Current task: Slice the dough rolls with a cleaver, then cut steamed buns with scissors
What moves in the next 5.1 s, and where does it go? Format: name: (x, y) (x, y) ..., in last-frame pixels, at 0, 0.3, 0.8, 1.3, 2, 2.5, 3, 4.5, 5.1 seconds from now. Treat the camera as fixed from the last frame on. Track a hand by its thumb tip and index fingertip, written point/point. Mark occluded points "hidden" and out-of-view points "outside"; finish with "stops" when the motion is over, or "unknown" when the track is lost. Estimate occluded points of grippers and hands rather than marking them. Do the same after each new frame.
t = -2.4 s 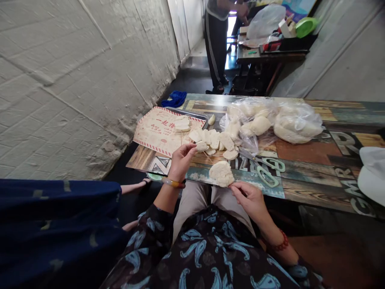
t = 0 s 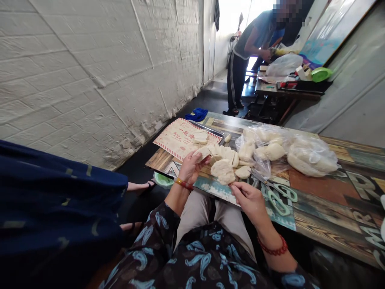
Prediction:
skewer with bun slices: (223, 171) (220, 176) (221, 181) (221, 185) (223, 187) (222, 187) (223, 186) stops
steamed bun slice: (203, 153) (196, 156) (198, 156) (202, 156) (205, 155) (204, 156) (205, 158) (211, 161) (215, 166)
left hand: (204, 153)/(203, 151) (195, 156)/(195, 154) (195, 155)/(196, 151) (201, 156)/(200, 152) (205, 156)/(203, 152) (204, 157)/(203, 152) (208, 158)/(206, 154) (209, 159)/(211, 159) (212, 164)/(215, 161)
right hand: (232, 187)/(229, 190) (227, 189)/(226, 193) (228, 195)/(226, 199) (230, 199)/(228, 202) (232, 200)/(229, 204) (231, 200)/(229, 205) (231, 199)/(230, 204) stops

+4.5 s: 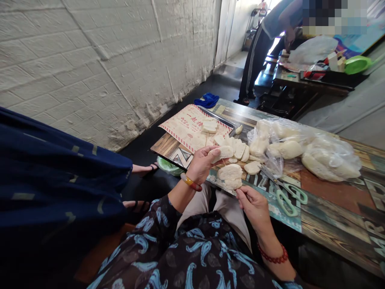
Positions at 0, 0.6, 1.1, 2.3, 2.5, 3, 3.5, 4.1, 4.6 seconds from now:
skewer with bun slices: (230, 176) (233, 177) (233, 178) (231, 178) (231, 177) (230, 176) (228, 176) (227, 172) (226, 168)
steamed bun slice: (223, 152) (230, 158) (226, 156) (225, 155) (225, 154) (224, 154) (224, 154) (225, 155) (222, 152)
right hand: (237, 191)/(235, 197) (237, 191)/(235, 198) (237, 192)/(234, 200) (234, 192)/(232, 203) (233, 191)/(231, 202) (232, 190)/(229, 199) (231, 189)/(228, 198) (230, 186)/(227, 194) (229, 186)/(225, 190)

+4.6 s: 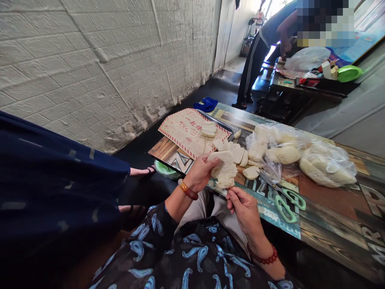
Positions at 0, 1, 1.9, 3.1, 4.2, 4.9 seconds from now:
skewer with bun slices: (225, 173) (220, 160) (208, 127) (211, 126) stops
steamed bun slice: (221, 157) (217, 146) (210, 121) stops
green-handled scissors: (281, 196) (281, 196) (281, 196) (287, 192) (343, 237) (286, 213)
steamed bun chunk: hidden hidden hidden hidden (292, 149) (248, 164)
left hand: (221, 157)/(225, 156) (221, 160)/(220, 155) (183, 148)/(184, 147) (233, 165)/(234, 143) (298, 156)/(284, 149) (248, 169)/(243, 157)
right hand: (228, 192)/(224, 196) (227, 190)/(221, 188) (189, 135)/(190, 136) (288, 201)/(287, 187) (350, 245)/(331, 225) (279, 228)/(277, 199)

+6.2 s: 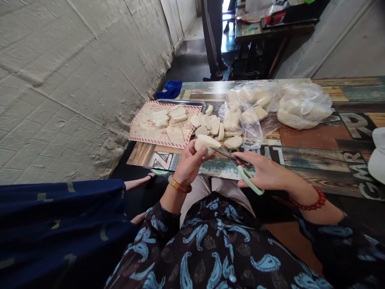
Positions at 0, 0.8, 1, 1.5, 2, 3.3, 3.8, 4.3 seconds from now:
green-handled scissors: (239, 166) (243, 166) (243, 168) (246, 168) (243, 168) (236, 163) (237, 163) (231, 158)
left hand: (208, 147)/(206, 141) (214, 147)/(212, 142) (215, 146)/(213, 142) (217, 146)/(214, 145) (212, 147)/(215, 144) (209, 148)/(211, 145) (204, 146)/(207, 148) (206, 144)/(209, 148)
right hand: (237, 183)/(230, 156) (240, 185)/(231, 160) (239, 182)/(232, 159) (239, 176)/(230, 165) (238, 178)/(232, 169) (229, 174)/(227, 165) (233, 175)/(226, 160) (223, 169)/(221, 162)

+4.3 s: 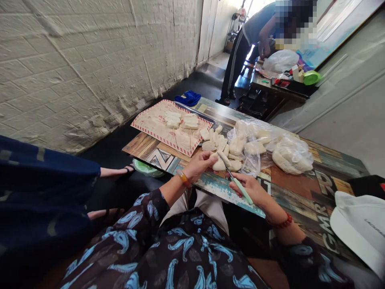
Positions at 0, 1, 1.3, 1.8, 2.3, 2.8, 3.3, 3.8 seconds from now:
green-handled scissors: (235, 178) (251, 180) (243, 200) (237, 195) (233, 192) (233, 190) (235, 188) (234, 186)
steamed bun chunk: (218, 161) (203, 161) (206, 160) (212, 158) (213, 161) (215, 161) stops
left hand: (221, 158)/(218, 162) (201, 158)/(202, 157) (208, 162)/(207, 157) (214, 161)/(211, 156) (216, 164)/(208, 160) (218, 164)/(212, 161) (219, 163)/(213, 163) (218, 161)/(212, 161)
right hand: (227, 185)/(222, 179) (248, 181)/(238, 178) (233, 206)/(229, 187) (232, 207)/(229, 185) (225, 200)/(221, 185) (226, 200)/(222, 180) (227, 195)/(222, 185) (226, 194)/(222, 180)

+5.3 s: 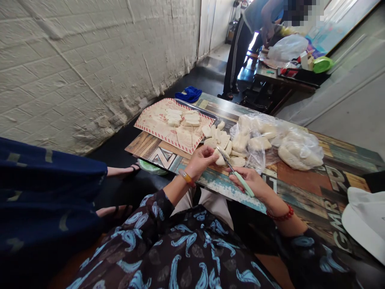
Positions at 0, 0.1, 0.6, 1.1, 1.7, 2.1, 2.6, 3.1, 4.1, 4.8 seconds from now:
green-handled scissors: (235, 172) (235, 171) (244, 190) (223, 162) (229, 176) (218, 169) (235, 185) (232, 186) (232, 184) (231, 179)
steamed bun chunk: (219, 156) (219, 156) (216, 151) (207, 158) (203, 158) (204, 159) (204, 151) (214, 155) stops
left hand: (222, 156)/(215, 156) (223, 156)/(216, 156) (215, 152)/(214, 146) (208, 160)/(206, 155) (201, 159)/(201, 155) (203, 160)/(200, 157) (204, 154)/(199, 150) (214, 156)/(207, 153) (215, 157)/(208, 157) (217, 157)/(209, 156)
right hand: (227, 178)/(224, 174) (228, 177)/(225, 173) (237, 198)/(232, 180) (218, 166)/(219, 174) (224, 178)/(221, 186) (211, 169)/(210, 176) (229, 195)/(223, 185) (222, 198)/(220, 185) (223, 192)/(222, 184) (222, 188)/(220, 176)

